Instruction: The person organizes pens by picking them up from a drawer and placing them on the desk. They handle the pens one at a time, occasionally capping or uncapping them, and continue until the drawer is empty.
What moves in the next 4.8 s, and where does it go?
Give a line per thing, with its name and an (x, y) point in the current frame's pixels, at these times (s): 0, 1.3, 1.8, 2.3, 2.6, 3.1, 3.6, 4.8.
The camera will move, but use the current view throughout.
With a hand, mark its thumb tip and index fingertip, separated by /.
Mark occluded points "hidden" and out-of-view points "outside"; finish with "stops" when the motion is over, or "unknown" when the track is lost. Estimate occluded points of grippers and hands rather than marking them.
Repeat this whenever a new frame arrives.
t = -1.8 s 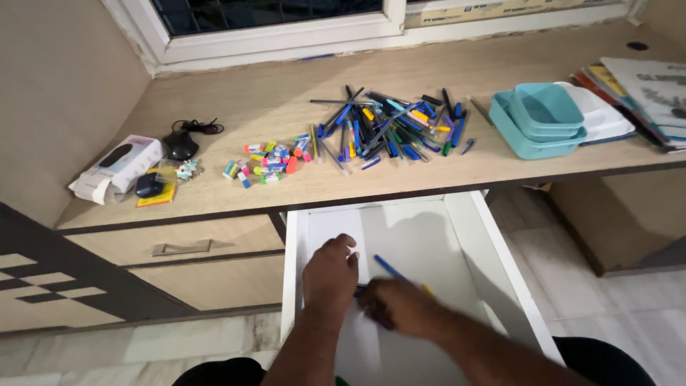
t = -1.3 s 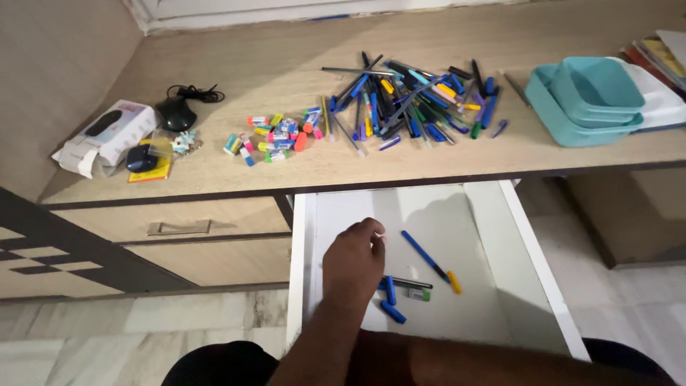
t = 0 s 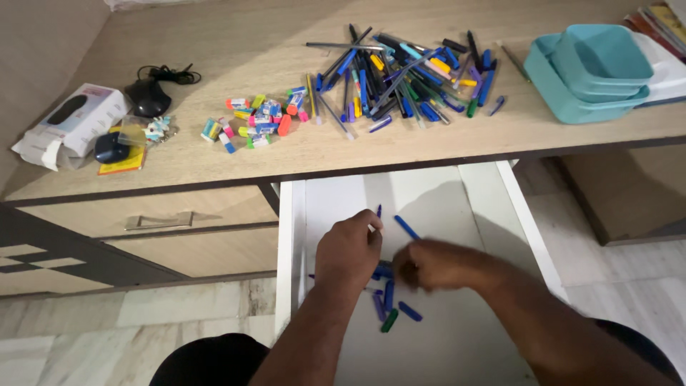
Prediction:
green pen cap: (389, 320) (403, 230) (470, 106) hidden hidden hidden hidden hidden
small green and white eraser: (413, 280) (413, 280) (413, 280) (413, 280) (413, 280) (413, 280) (417, 287) (262, 141)
left hand: (375, 234)/(377, 229) (382, 236)/(383, 237) (396, 251)/(394, 248) (396, 251)/(394, 248) (397, 250)/(397, 246) (397, 262)/(403, 255) (402, 294)/(410, 282) (269, 156)/(256, 140)
right hand: (418, 285)/(402, 287) (416, 235)/(410, 233) (470, 115)/(469, 102) (452, 127)/(446, 113) (429, 217)/(421, 209) (440, 248)/(441, 250) (430, 258)/(430, 258) (415, 255)/(414, 252)

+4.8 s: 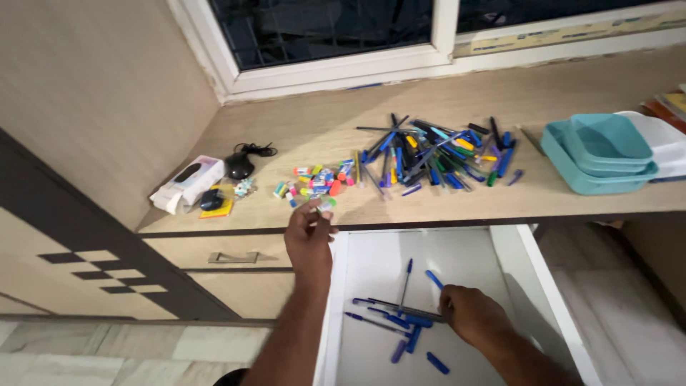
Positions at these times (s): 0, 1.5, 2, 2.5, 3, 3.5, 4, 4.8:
blue pen with dark tip: (435, 280) (441, 296) (436, 287) (455, 285) (467, 211) hidden hidden hidden
clear pen with blue cap: (405, 284) (405, 284) (405, 275) (408, 278) (408, 274) (410, 271) (410, 265) (425, 262)
left hand: (328, 215)/(320, 203) (416, 309)/(415, 292) (403, 310)/(400, 291) (409, 305)/(397, 283) (411, 295)/(410, 299) (418, 295)/(416, 299) (422, 295)/(423, 290) (428, 294)/(423, 270)
right hand: (445, 311)/(445, 309) (455, 318)/(466, 313) (450, 313)/(459, 312) (450, 303)/(450, 295) (473, 242)/(465, 236) (476, 167)/(469, 159) (459, 280)/(454, 279) (441, 311)/(433, 303)

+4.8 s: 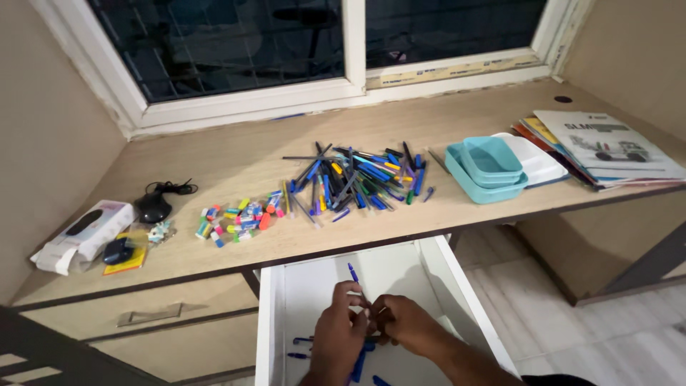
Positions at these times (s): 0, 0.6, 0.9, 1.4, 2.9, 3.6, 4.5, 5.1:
yellow pen cap: hidden hidden hidden hidden hidden hidden (396, 349) (381, 328)
clear pen with blue cap: (357, 282) (348, 291) (347, 273) (342, 265) (282, 162) stops
left hand: (365, 313)/(357, 291) (362, 305)/(361, 308) (355, 300)/(352, 302) (347, 292)/(343, 297) (371, 328)/(372, 320) (362, 352)/(359, 334) (362, 354)/(358, 338) (363, 351)/(365, 338)
right hand: (380, 326)/(371, 320) (385, 332)/(377, 331) (387, 316)/(382, 313) (390, 313)/(385, 315) (385, 325)/(385, 321) (397, 342)/(408, 327) (390, 334)/(396, 331) (389, 325)/(390, 319)

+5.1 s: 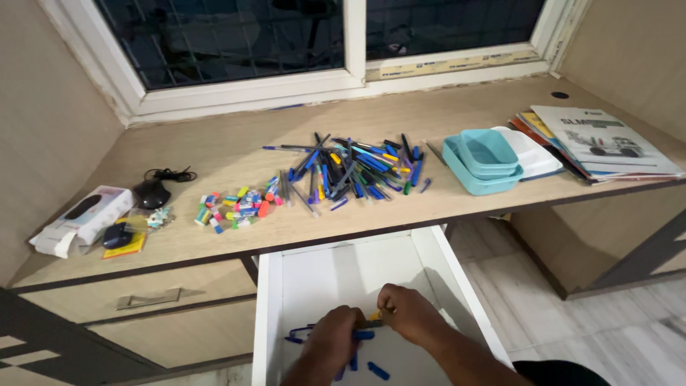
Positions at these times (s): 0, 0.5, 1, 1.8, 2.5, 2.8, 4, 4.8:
yellow pen cap: (374, 316) (382, 300) (388, 287) (402, 152) (381, 131) stops
blue pen cap: (363, 335) (363, 335) (363, 339) (360, 324) (355, 313) (357, 307) (355, 294) (376, 289)
left hand: (356, 339)/(358, 327) (350, 334)/(357, 326) (356, 347)/(361, 333) (358, 326)/(362, 325) (357, 321)/(355, 312) (357, 317)/(352, 309) (349, 295)/(349, 295) (350, 298)/(351, 292)
right hand: (381, 314)/(383, 308) (385, 302)/(381, 301) (377, 298)/(381, 298) (384, 166)/(385, 167) (385, 282)/(382, 281) (372, 297)/(370, 298) (377, 288)/(373, 292) (390, 289)/(388, 298)

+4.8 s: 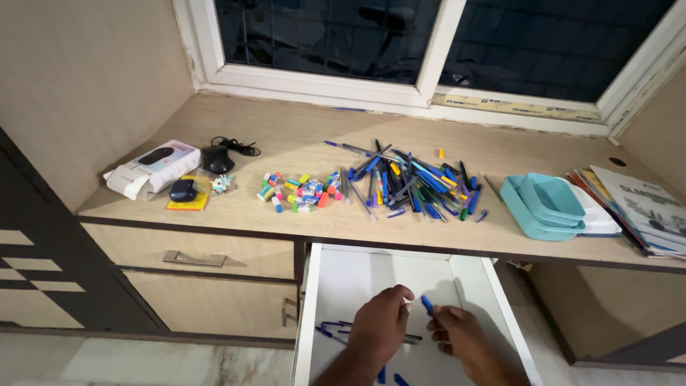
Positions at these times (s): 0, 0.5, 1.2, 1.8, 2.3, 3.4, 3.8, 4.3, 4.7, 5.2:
blue pen cap: (428, 305) (422, 261) hidden hidden hidden hidden hidden hidden hidden hidden
silver striped pencil: (407, 337) (407, 337) (407, 337) (407, 337) (409, 334) (405, 296) (411, 283) (396, 288) (396, 286) (441, 276)
left hand: (408, 307)/(409, 301) (405, 315)/(407, 316) (403, 318)/(405, 319) (385, 332)/(392, 323) (382, 334)/(391, 327) (381, 338)/(384, 336) (405, 310)/(402, 316) (395, 285)/(393, 285) (389, 282)/(390, 273) (397, 335)/(397, 323)
right hand: (435, 309)/(430, 318) (434, 268)/(433, 266) (430, 231)/(424, 227) (416, 340)/(411, 330) (420, 345)/(419, 341) (416, 329)/(418, 318) (415, 322)/(409, 313) (407, 312)/(412, 322) (411, 328)/(403, 327) (419, 305)/(419, 307)

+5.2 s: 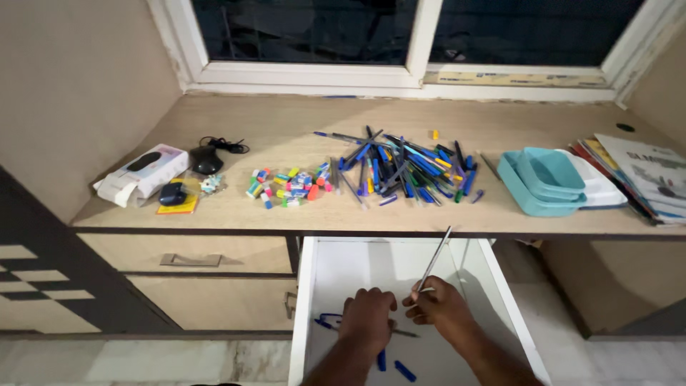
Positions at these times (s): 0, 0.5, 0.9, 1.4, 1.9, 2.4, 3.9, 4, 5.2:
silver striped pencil: (433, 262) (449, 201) hidden hidden hidden hidden hidden hidden hidden
dark green pencil: (397, 331) (397, 331) (397, 331) (397, 331) (392, 315) (402, 284) (383, 156) (381, 142) hidden
left hand: (391, 323)/(392, 311) (381, 328)/(379, 308) (379, 326)/(377, 314) (377, 330)/(377, 318) (377, 312)/(379, 307) (391, 281)/(390, 279) (382, 216)/(376, 200) (382, 225)/(379, 209) (369, 338)/(379, 325)
right hand: (414, 292)/(415, 294) (432, 229)/(428, 235) (457, 176)/(448, 163) (439, 269)/(430, 268) (403, 322)/(401, 314) (415, 285)/(408, 290) (389, 318)/(387, 320) (389, 320)/(387, 323) (399, 370)/(414, 360)

